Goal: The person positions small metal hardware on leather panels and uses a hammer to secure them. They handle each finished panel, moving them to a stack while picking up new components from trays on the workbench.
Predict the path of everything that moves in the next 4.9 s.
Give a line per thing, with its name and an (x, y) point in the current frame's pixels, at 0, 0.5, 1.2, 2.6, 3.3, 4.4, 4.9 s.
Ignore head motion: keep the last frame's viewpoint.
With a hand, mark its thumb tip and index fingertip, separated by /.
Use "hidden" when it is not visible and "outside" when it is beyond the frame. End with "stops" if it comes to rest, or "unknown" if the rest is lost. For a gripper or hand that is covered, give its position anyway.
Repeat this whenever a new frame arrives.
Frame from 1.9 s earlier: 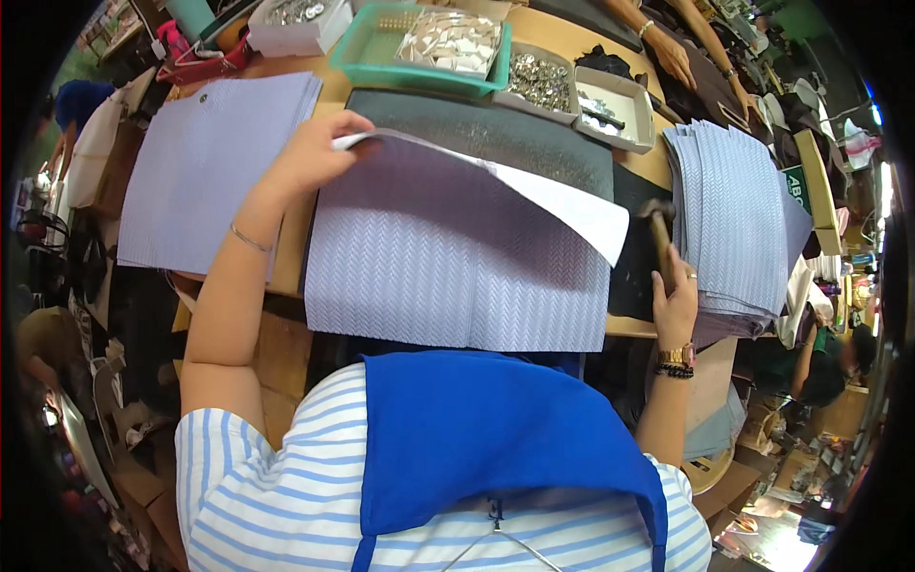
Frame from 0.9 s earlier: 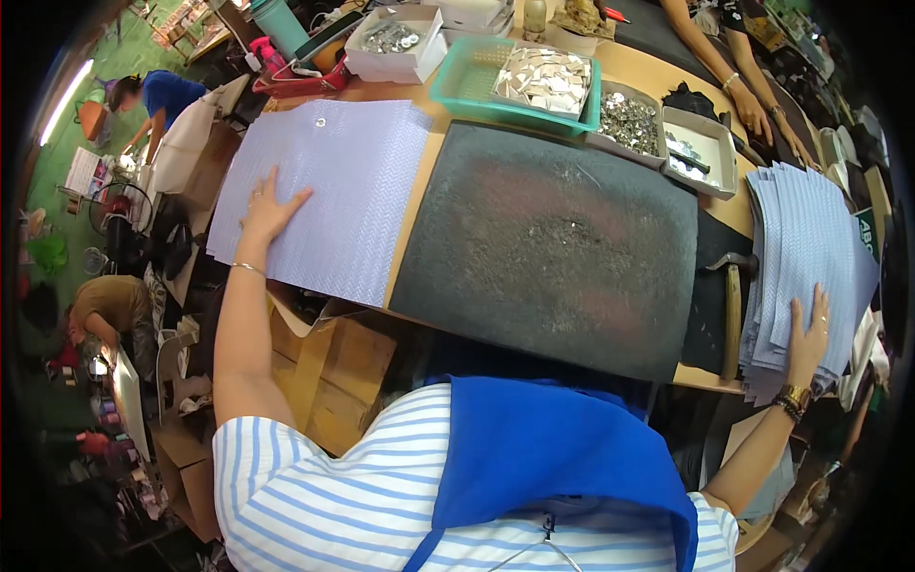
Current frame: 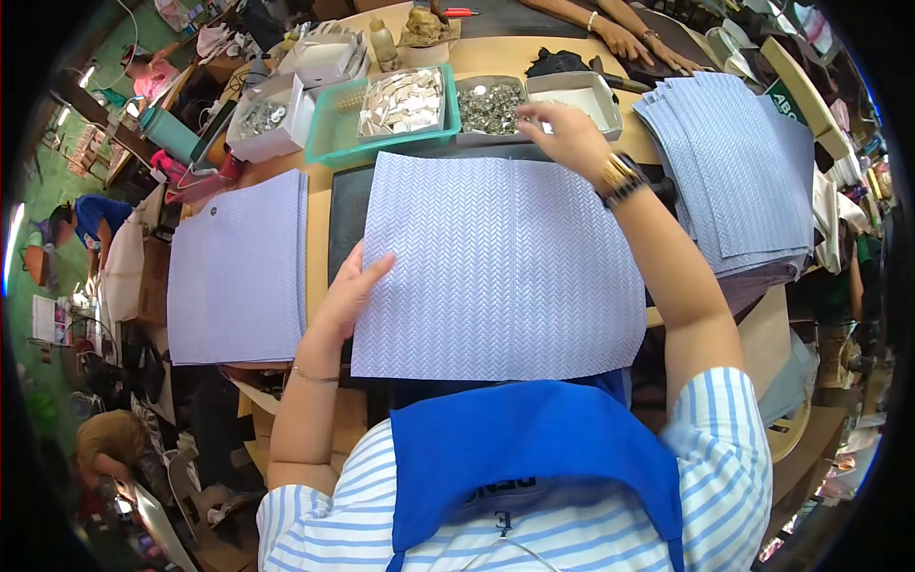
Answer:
lavender woven leather panel: (497, 267) (474, 275) (479, 270) (476, 269) (477, 272) (477, 289) (476, 287)
small metal snap fastener: hidden (509, 107) (471, 145) (472, 177) (467, 181) hidden hidden
left hand: (378, 244)/(389, 237) (351, 287)/(333, 254) (461, 171)/(472, 168) (454, 173)/(448, 165) (454, 169)/(452, 152) (485, 243)/(479, 236) (485, 240)/(479, 237)
right hand: (521, 127)/(520, 116) (512, 107)/(510, 104) (473, 144)/(479, 138) (478, 179)/(474, 168) (472, 185)/(471, 177) (489, 200)/(487, 194) (435, 95)/(434, 92)

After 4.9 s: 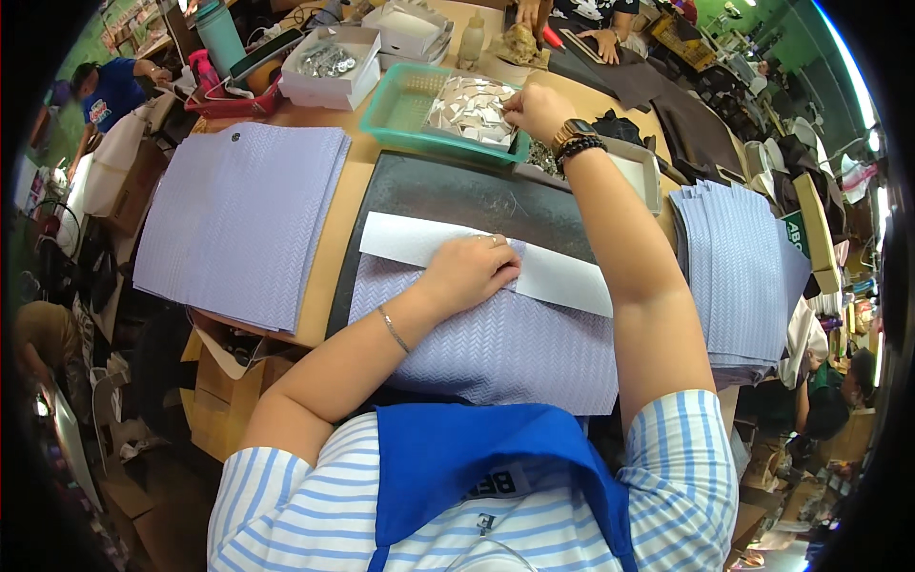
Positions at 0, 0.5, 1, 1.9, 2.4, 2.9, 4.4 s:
lavender woven leather panel: (486, 312) (483, 321) (492, 321) (489, 322) (485, 319) (497, 321) (523, 314)
dark metal punch: (617, 188) (617, 188) (617, 188) (617, 188) (617, 188) (617, 188) (573, 190)
small white backing square: (506, 109) (526, 193) (514, 266) (514, 266) (510, 266) (571, 237) (572, 238)
left hand: (515, 272)/(509, 267) (509, 278)/(519, 239) (506, 262)/(513, 234) (506, 262)/(505, 236) (504, 263)/(500, 241) (511, 272)/(509, 264) (575, 196)/(570, 182)
right hand: (509, 114)/(508, 110) (534, 200)/(524, 190) (521, 266)/(525, 255) (519, 264)/(523, 253) (516, 266)/(518, 262) (580, 235)/(579, 227) (545, 296)/(551, 286)

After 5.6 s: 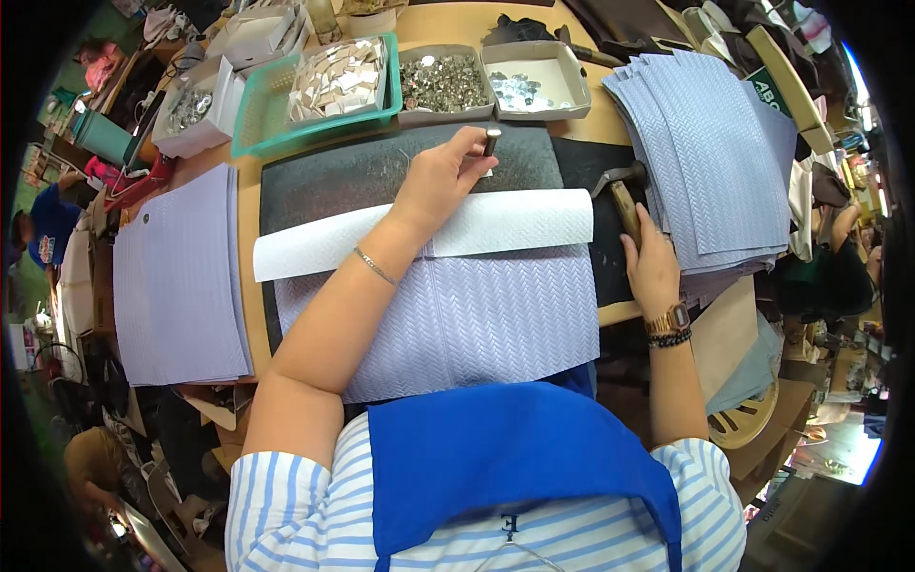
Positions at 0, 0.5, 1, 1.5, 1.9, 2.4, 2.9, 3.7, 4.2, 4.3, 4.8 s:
lavender woven leather panel: (436, 293) (436, 293) (436, 293) (436, 293) (436, 293) (436, 293) (428, 304) (422, 300) (415, 297) stops
wooden-handled hammer: (626, 210) (580, 127) (562, 135) (613, 208) stops
dark metal punch: (490, 144) (495, 143) (491, 143) (459, 119) (476, 80) (451, 91) (451, 91) hidden hidden hidden hidden
small white backing square: (486, 173) (486, 173) (486, 173) (486, 173) (476, 173) (493, 160) (424, 232) (424, 241) hidden hidden hidden
left hand: (491, 159)/(483, 141) (493, 161)/(487, 144) (493, 160)/(484, 145) (466, 132)/(465, 122) (465, 87)/(467, 75) (453, 155)/(456, 140) (415, 231)/(419, 198) (415, 233)/(419, 219) (433, 234)/(428, 230) stops
right hand: (629, 232)/(639, 203) (585, 184)/(587, 132) (578, 180)/(584, 140) (517, 171)/(518, 154) (485, 169)/(487, 163) (499, 159)/(500, 154) (431, 226)/(433, 212) (440, 218)/(437, 202) (381, 73)/(384, 66) (380, 78)/(382, 72) (497, 71)/(505, 60)

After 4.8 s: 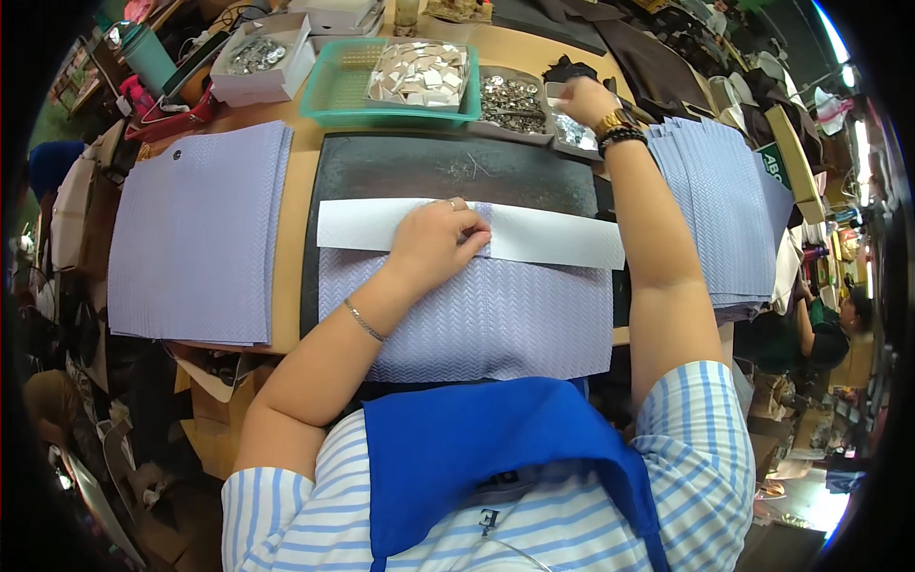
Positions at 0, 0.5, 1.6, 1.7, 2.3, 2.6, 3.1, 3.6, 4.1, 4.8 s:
lavender woven leather panel: (466, 289) (474, 289) (468, 294) (468, 295) (473, 295) (473, 296) (476, 297) (470, 296) (465, 297) (482, 270)
wooden-handled hammer: (640, 244) (640, 244) (640, 244) (640, 244) (638, 228) (655, 240) (571, 253) (554, 244) (515, 231) (658, 249)
small metal washer plate: hidden (571, 136) (481, 231) (481, 232) (489, 234) (486, 235) (487, 233) (486, 234) hidden hidden
left hand: (485, 237)/(478, 235) (487, 235)/(483, 231) (473, 242)/(481, 202) (474, 241)/(482, 199) (480, 235)/(482, 228) (482, 234)/(480, 226) (476, 236)/(474, 230) (477, 238)/(472, 232) (489, 254)/(469, 162) (376, 185)/(366, 163)
right hand: (556, 105)/(564, 97) (572, 136)/(574, 132) (498, 215)/(492, 208) (494, 224)/(489, 217) (621, 220)/(626, 204) (640, 254)/(652, 242) (561, 290)/(576, 237) (557, 282)/(564, 229) (557, 265)/(525, 217) (655, 269)/(667, 240)

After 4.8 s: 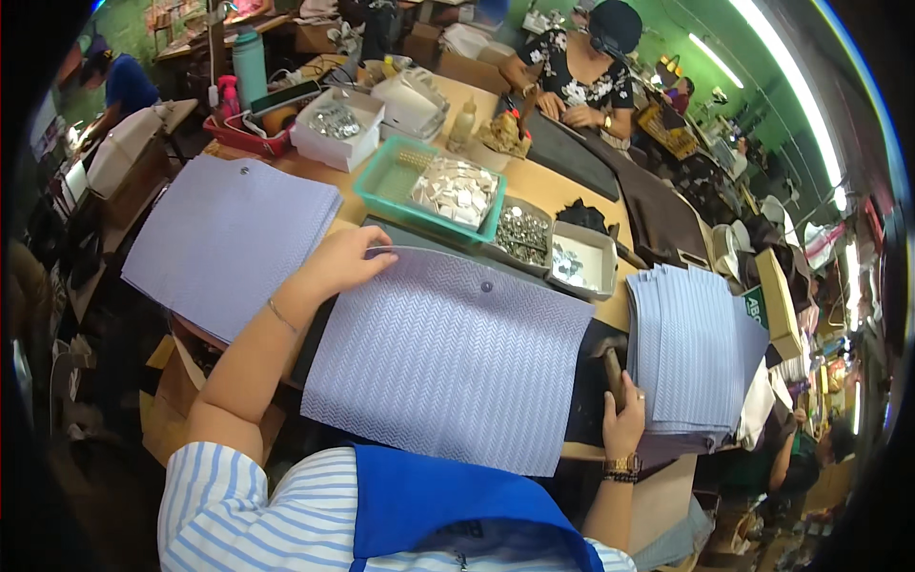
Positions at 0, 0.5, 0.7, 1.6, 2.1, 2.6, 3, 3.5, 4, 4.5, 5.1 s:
lavender woven leather panel: (450, 357) (407, 330) (259, 262) (235, 246) stops
lavender woven leather panel: (689, 347) (689, 347) (689, 347) (694, 359) (496, 369) (479, 362) (465, 357) (471, 370) (436, 366) stops
small metal snap fastener: (486, 286) (450, 250) (287, 165) (236, 168) stops
small metal snap fastener: hidden hidden hidden hidden hidden hidden (522, 233) (529, 232) (487, 260) (476, 270) (470, 267)
left hand: (386, 273)/(383, 252) (323, 241)/(315, 233) (189, 172)/(169, 144) (287, 263)/(280, 233) (377, 327)/(389, 312) (399, 348)/(392, 288) (407, 348)/(398, 280) (372, 353)/(413, 317) (365, 325)/(357, 316) (469, 278)/(472, 268) (467, 267)/(465, 277)
right hand: (608, 392)/(622, 368) (519, 394)/(526, 372) (505, 399)/(509, 379) (656, 370)/(684, 353) (537, 348)/(549, 312) (511, 253)/(521, 244) (520, 236)/(525, 228) (523, 232)/(526, 227) (488, 260)/(483, 251) (479, 273)/(474, 264) (470, 276)/(470, 259)

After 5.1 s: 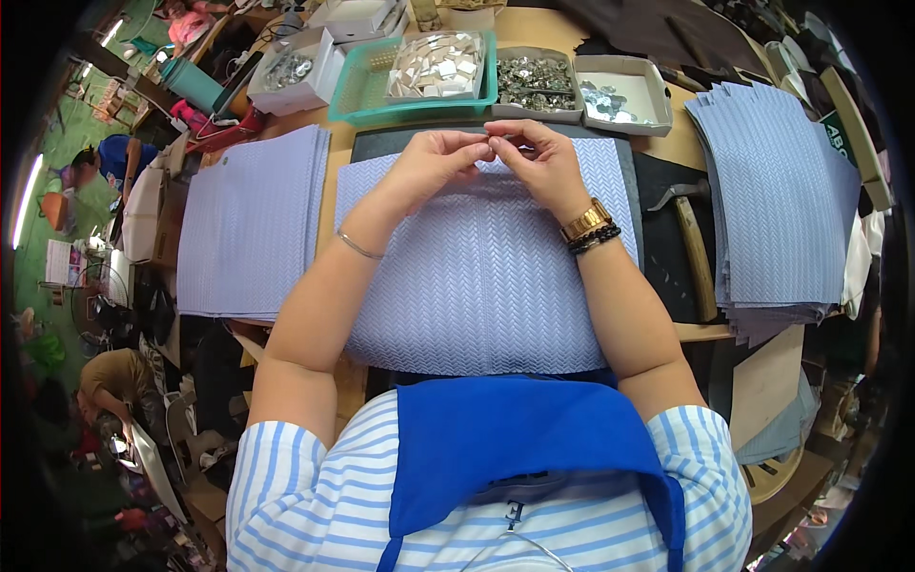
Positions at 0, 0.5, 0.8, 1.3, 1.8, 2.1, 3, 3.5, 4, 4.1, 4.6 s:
lavender woven leather panel: (486, 257) (482, 259) (482, 260) (480, 258) (483, 257) (484, 257) (484, 280) (478, 281) (476, 284) (476, 286) (485, 286)
small metal snap fastener: (489, 137) (479, 159) (479, 179) (483, 159) (476, 161) (478, 167) hidden hidden hidden hidden hidden
small white backing square: hidden hidden hidden hidden hidden hidden hidden (454, 71) (454, 83) (477, 182) (491, 230)
left hand: (485, 138)/(491, 150) (473, 160)/(475, 159) (468, 181)/(470, 179) (460, 156)/(456, 139) (464, 154)/(468, 134) (472, 165)/(467, 133) (494, 234)/(487, 229) (497, 233)/(488, 229) (490, 238)/(487, 220) (482, 238)/(487, 207) (478, 227)/(481, 199)
right hand: (491, 147)/(486, 128) (485, 167)/(476, 146) (484, 186)/(472, 169) (487, 170)/(489, 158) (481, 171)/(480, 162) (482, 162)/(483, 145) (490, 120)/(492, 114) (456, 74)/(457, 62) (461, 91)/(452, 85) (481, 168)/(470, 163) (499, 224)/(500, 214)

